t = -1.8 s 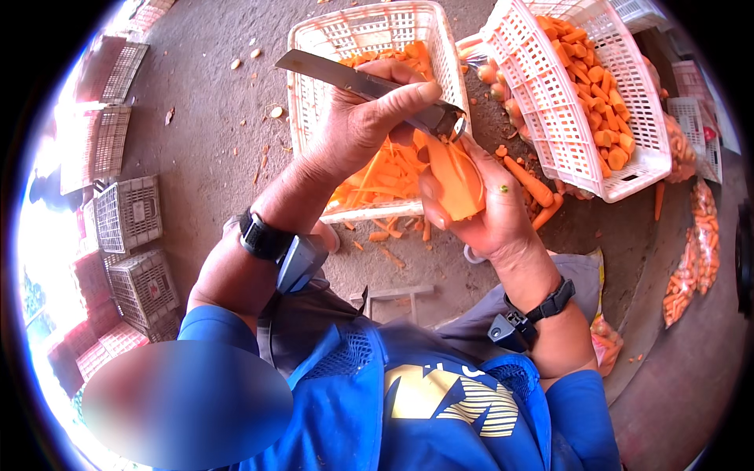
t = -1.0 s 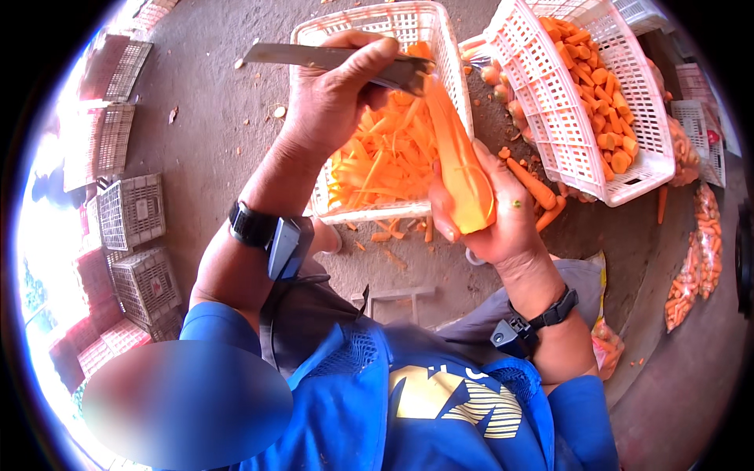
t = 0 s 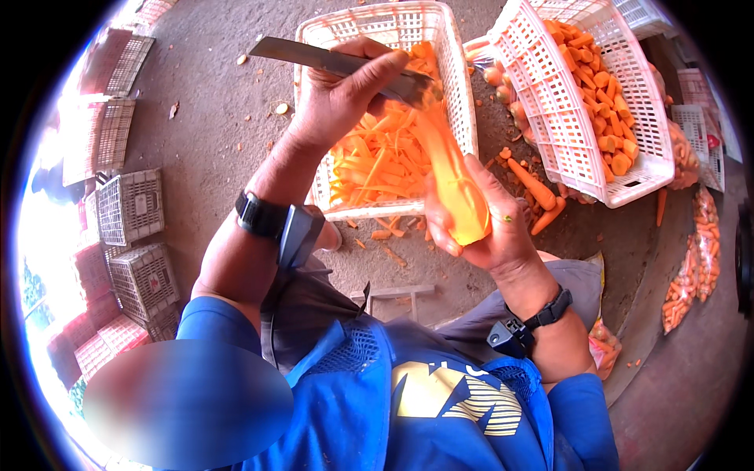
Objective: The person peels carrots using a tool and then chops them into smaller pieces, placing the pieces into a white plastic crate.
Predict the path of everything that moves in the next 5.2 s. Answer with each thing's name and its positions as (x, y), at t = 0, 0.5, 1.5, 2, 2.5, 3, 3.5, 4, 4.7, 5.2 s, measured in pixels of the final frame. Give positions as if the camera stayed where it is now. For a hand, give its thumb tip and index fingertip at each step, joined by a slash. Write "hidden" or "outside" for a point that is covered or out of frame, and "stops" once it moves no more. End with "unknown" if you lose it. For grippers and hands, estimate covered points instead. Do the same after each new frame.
metal peeler knife: (346, 66) (363, 74) (394, 105) (358, 76) (332, 53) (334, 61) (399, 103) (380, 91) (333, 35) (446, 140)
partly peeled long carrot: (451, 174) (458, 170) (457, 176) (449, 178) (453, 172) (463, 161) (461, 171) (449, 177) (462, 157) (457, 122)
left hand: (401, 61)/(402, 69) (422, 65)/(421, 80) (454, 111)/(448, 123) (413, 70)/(415, 86) (383, 39)/(384, 50) (396, 50)/(397, 56) (453, 98)/(456, 116) (436, 91)/(436, 104) (384, 27)/(386, 34) (437, 167)/(442, 151)
right hand: (484, 156)/(434, 180) (484, 150)/(433, 169) (481, 151)/(439, 158) (471, 157)/(424, 177) (482, 157)/(434, 181) (489, 148)/(443, 165) (491, 138)/(436, 146) (476, 148)/(429, 166) (486, 140)/(451, 152) (452, 145)/(443, 141)

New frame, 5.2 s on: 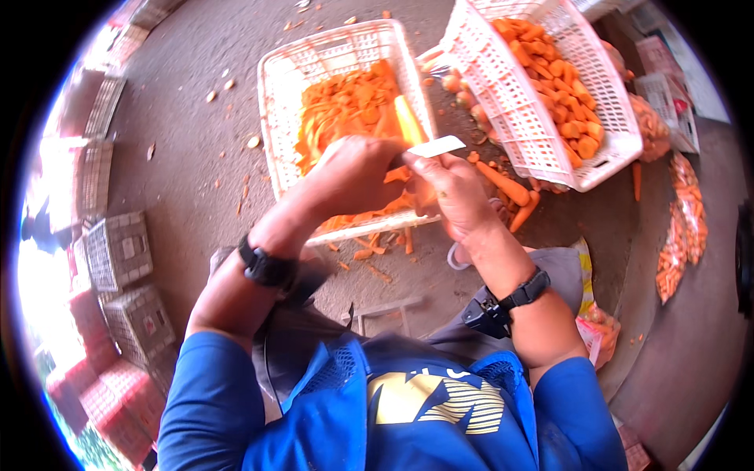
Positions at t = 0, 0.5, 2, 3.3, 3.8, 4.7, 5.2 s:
metal peeler knife: (406, 154) (477, 94) (193, 231) (217, 237) (206, 237) (345, 134) (305, 116)
partly peeled long carrot: (413, 135) (558, 109) hidden hidden hidden hidden hidden
left hand: (402, 181)/(405, 165) (465, 105)/(468, 99) (206, 238)/(204, 232) (222, 232)/(229, 227) (219, 235)/(225, 228) (415, 181)/(411, 139) (338, 115)/(365, 126)
right hand: (412, 158)/(403, 155) (540, 134)/(528, 117) (478, 127)/(494, 98) (595, 137)/(592, 132) (576, 134)/(577, 129) (475, 115)/(439, 137) (458, 99)/(408, 124)

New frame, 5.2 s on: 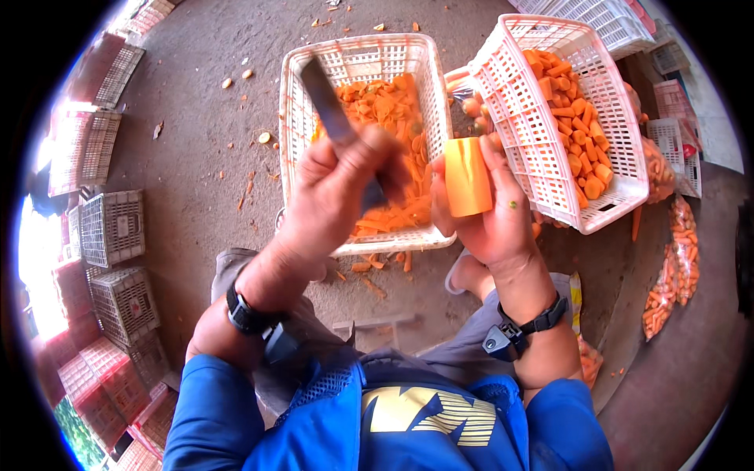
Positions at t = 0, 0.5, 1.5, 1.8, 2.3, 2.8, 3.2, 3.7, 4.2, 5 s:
metal peeler knife: (343, 132) (335, 121) (351, 161) (352, 159) (293, 127) (346, 159) (345, 173) (282, 126) (292, 133) (321, 142)
thick carrot chunk: (467, 177) (411, 218) (439, 219) (437, 220) (415, 242) (433, 218) (431, 232) (440, 217) (437, 209) hidden
left hand: (378, 138)/(401, 152) (370, 96)/(412, 103) (414, 166)/(422, 164) (415, 160)/(421, 165) (353, 111)/(356, 110) (401, 148)/(411, 154) (407, 169)/(413, 174) (325, 100)/(336, 99) (335, 109)/(350, 110) (362, 127)/(368, 133)
right hand: (494, 139)/(441, 155) (435, 170)/(387, 193) (469, 165)/(404, 170) (459, 167)/(404, 174) (438, 187)/(385, 224) (460, 166)/(405, 184) (454, 178)/(400, 203) (464, 173)/(409, 201) (465, 169)/(415, 191) (548, 146)/(500, 143)

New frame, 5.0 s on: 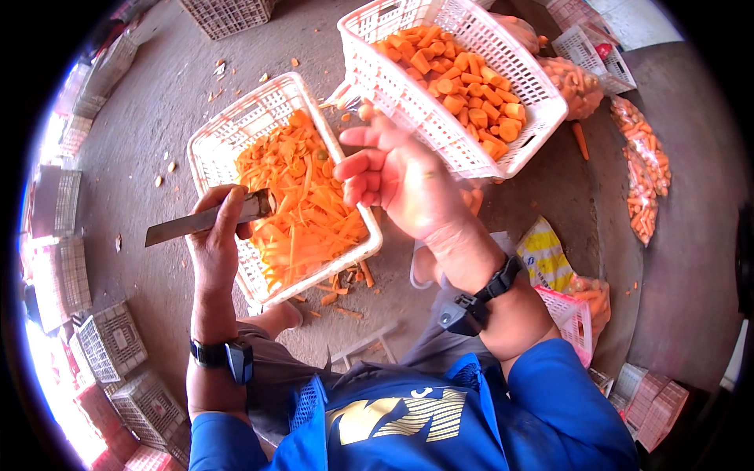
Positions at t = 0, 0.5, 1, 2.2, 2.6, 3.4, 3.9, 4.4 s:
metal peeler knife: (212, 218) (221, 221) (218, 227) (216, 222) (225, 218) (249, 200) (254, 204) (231, 229)
large whole carrot: (467, 198) (467, 198) (467, 198) (467, 198) (467, 198) (438, 195) (449, 225) (428, 189)
left hand: (236, 191)/(246, 193) (242, 198)/(256, 198) (252, 213)/(256, 195) (240, 194)/(252, 193) (246, 196)/(254, 195) (256, 179)/(268, 184) (270, 181)/(284, 187) (248, 202)/(267, 206)
right hand: (385, 121)/(348, 143) (284, 218)/(286, 237) (278, 220)/(277, 225) (300, 204)/(307, 200) (408, 207)/(406, 183) (453, 209)/(451, 187) (462, 239)/(468, 229) (464, 210)/(448, 191)

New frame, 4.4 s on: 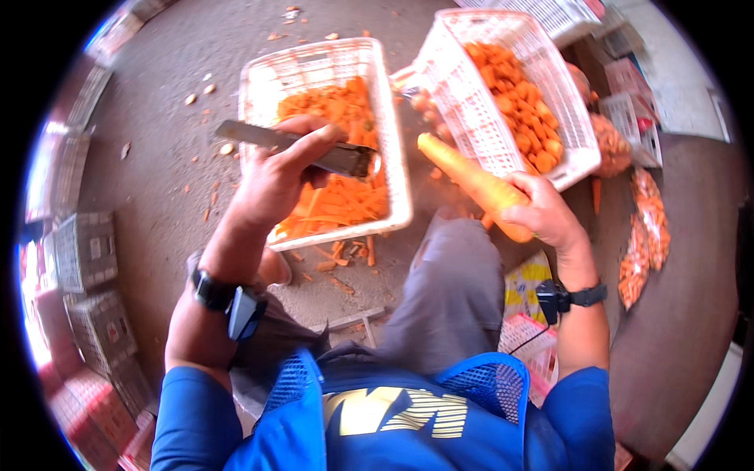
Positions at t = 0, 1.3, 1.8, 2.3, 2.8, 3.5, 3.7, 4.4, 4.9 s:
metal peeler knife: (297, 146) (312, 174) (322, 159) (350, 186) (276, 147) (330, 179) (331, 178) (344, 170) (339, 166)
large whole carrot: (477, 185) (365, 188) (368, 195) (405, 143) (370, 152) (372, 177) (368, 177) (375, 185) (392, 196)
left hand: (329, 127)/(341, 140) (328, 180)/(326, 181) (320, 165)/(315, 169) (358, 196)/(363, 211) (293, 133)/(316, 121) (325, 184)/(322, 186) (322, 188)/(320, 188) (336, 181)/(342, 178) (312, 158)/(315, 160)
right hand: (507, 211)/(493, 192) (366, 189)/(361, 201) (360, 223)/(358, 204) (411, 135)/(389, 130) (413, 232)/(388, 121) (365, 212)/(362, 177) (362, 212)/(358, 180) (369, 217)/(373, 191) (387, 174)/(376, 191)

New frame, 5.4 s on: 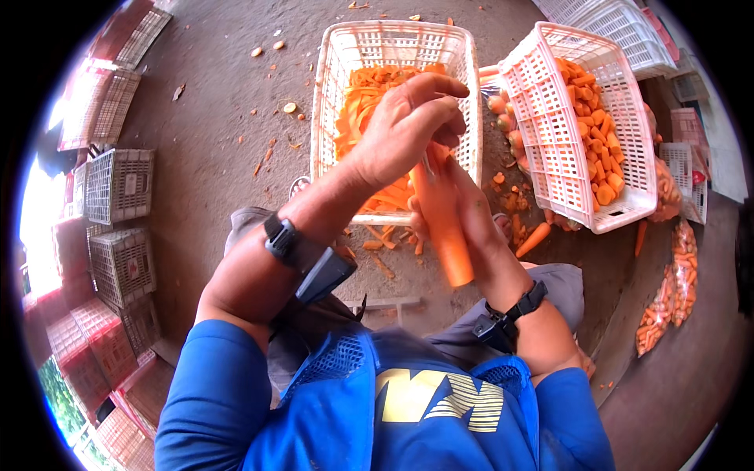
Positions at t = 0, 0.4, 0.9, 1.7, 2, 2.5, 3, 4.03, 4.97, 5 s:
metal peeler knife: (420, 148) (420, 142) (416, 143) (335, 82) (385, 96) (365, 91) (392, 103) (401, 87) (388, 70) (407, 84)
large whole carrot: (441, 214) (462, 204) (450, 214) (478, 218) (474, 194) (444, 210) (470, 198) (467, 201) (466, 188) (470, 189)
left hand: (452, 100)/(466, 98) (469, 182)/(465, 182) (452, 171)/(442, 176) (374, 82)/(369, 89) (430, 101)/(427, 112) (393, 95)/(389, 102) (439, 118)/(436, 124) (440, 89)/(435, 98) (430, 85)/(425, 91) (442, 103)/(437, 110)
right hand: (454, 156)/(420, 174) (477, 151)/(433, 153) (467, 160)/(421, 165) (498, 169)/(453, 181) (494, 150)/(456, 155) (466, 164)/(422, 182) (498, 152)/(454, 155) (493, 146)/(452, 157) (491, 138)/(449, 141) (491, 139)/(449, 140)

